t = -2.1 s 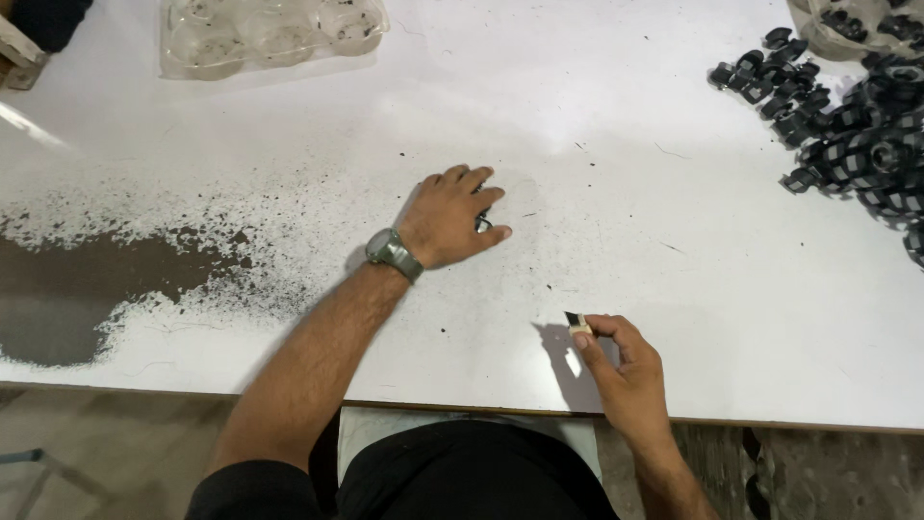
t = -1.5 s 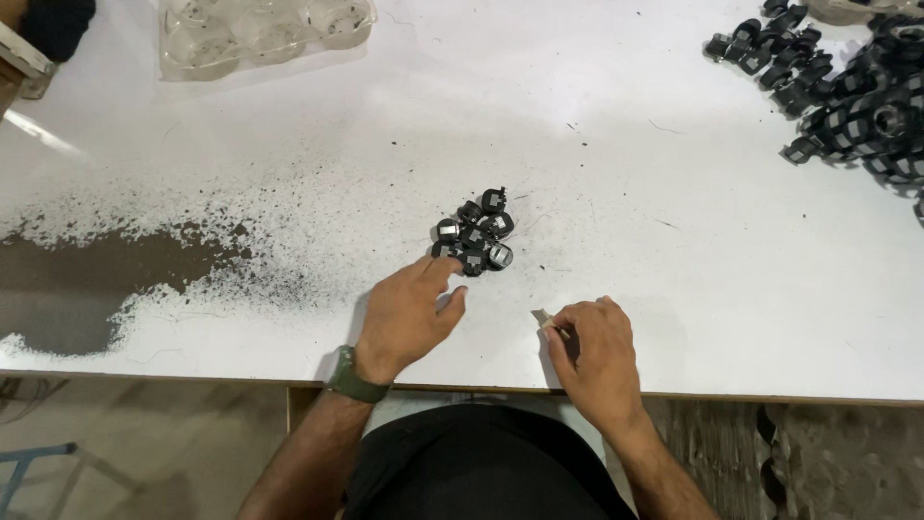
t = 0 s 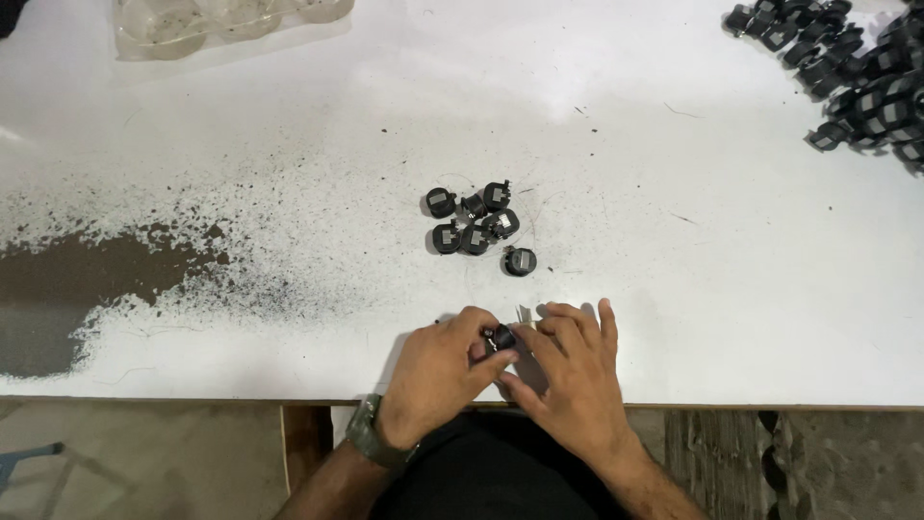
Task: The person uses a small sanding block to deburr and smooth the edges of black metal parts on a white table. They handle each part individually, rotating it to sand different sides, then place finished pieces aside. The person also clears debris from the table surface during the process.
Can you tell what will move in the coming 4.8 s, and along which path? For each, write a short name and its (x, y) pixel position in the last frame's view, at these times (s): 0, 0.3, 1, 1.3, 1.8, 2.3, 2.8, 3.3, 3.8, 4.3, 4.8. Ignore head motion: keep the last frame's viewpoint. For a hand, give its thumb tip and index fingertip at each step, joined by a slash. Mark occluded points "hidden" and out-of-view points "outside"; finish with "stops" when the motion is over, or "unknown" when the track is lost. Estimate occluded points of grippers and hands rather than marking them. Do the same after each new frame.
small beige sanding tool with blade tip: (525, 316) (524, 327) (537, 383) (529, 386) (524, 385) (523, 390) (523, 395) (523, 399) (529, 323) (526, 334) (524, 337)
round black metal part: (500, 338) (494, 350) (506, 347) (507, 348) (506, 346) (506, 350) (502, 351) (501, 349) (506, 348) (504, 356) (501, 357)
left hand: (511, 359)/(494, 331) (490, 373)/(509, 329) (495, 378)/(487, 353) (493, 373)/(488, 355) (490, 373)/(490, 356) (492, 369)/(490, 356) (488, 370)/(485, 363) (488, 370)/(489, 361) (488, 363)/(506, 323) (486, 367)/(487, 359) (491, 381)/(488, 365)
right hand: (509, 377)/(520, 330) (504, 372)/(516, 337) (529, 388)/(542, 370) (518, 390)/(524, 374) (512, 387)/(519, 370) (510, 389)/(517, 375) (512, 395)/(515, 389) (510, 386)/(510, 380) (509, 374)/(520, 339) (502, 377)/(516, 349) (498, 380)/(513, 351)

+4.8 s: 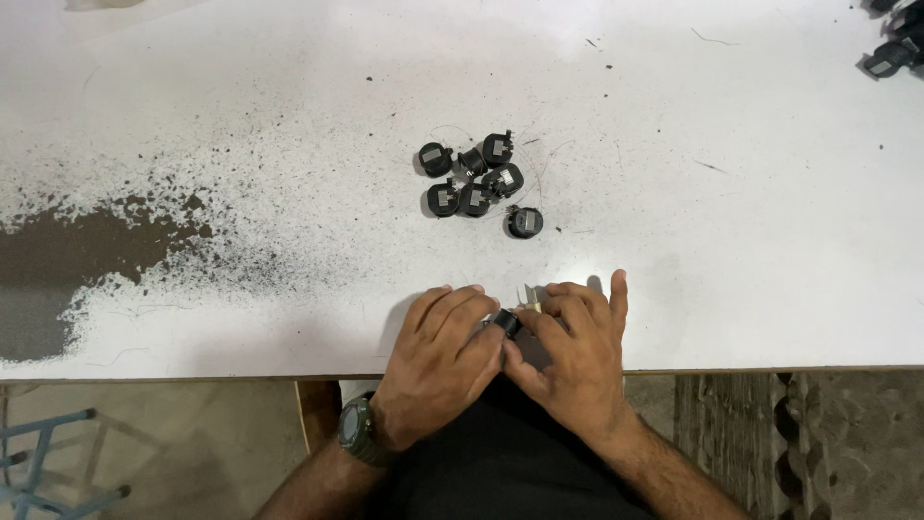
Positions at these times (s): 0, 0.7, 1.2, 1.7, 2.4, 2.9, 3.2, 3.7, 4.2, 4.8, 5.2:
small beige sanding tool with blade tip: (531, 300) (530, 302) (526, 304) (535, 297) (524, 359) hidden hidden hidden (526, 294) (533, 294) (530, 343)
round black metal part: (507, 322) (504, 324) (506, 327) (499, 323) (498, 324) (501, 325) (568, 280) (608, 258) stops
round black metal part: (525, 222) (525, 222) (525, 222) (525, 222) (525, 222) (525, 222) (525, 222) (499, 282) (497, 318) stops
left hand: (497, 348)/(493, 332) (480, 338)/(477, 327) (488, 339)/(485, 324) (476, 331)/(469, 329) (486, 334)/(481, 326) (486, 340)/(481, 333) (513, 306)/(494, 278) (495, 292)/(487, 265) (508, 339)/(495, 294) (485, 341)/(480, 324) (489, 338)/(485, 323)
right hand: (505, 345)/(520, 315) (503, 347)/(519, 316) (500, 352)/(515, 320) (512, 346)/(521, 319) (513, 359)/(516, 349) (509, 358)/(510, 348) (571, 306)/(576, 293) (592, 310)/(576, 298) (508, 345)/(516, 304) (507, 341)/(523, 310) (523, 350)/(531, 334)

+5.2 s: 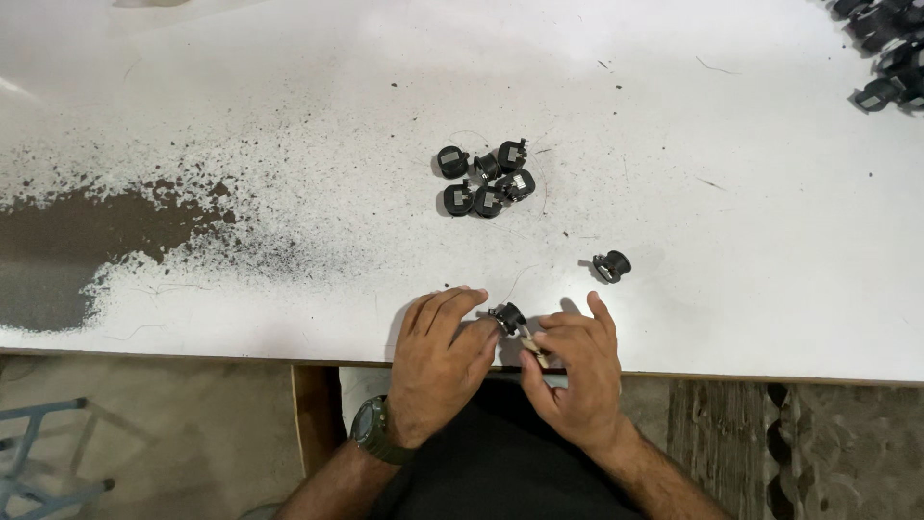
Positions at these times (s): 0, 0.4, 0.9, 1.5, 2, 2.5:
right hand: (526, 354)/(535, 337) (517, 354)/(523, 342) (515, 357)/(521, 346) (517, 360)/(521, 354) stops

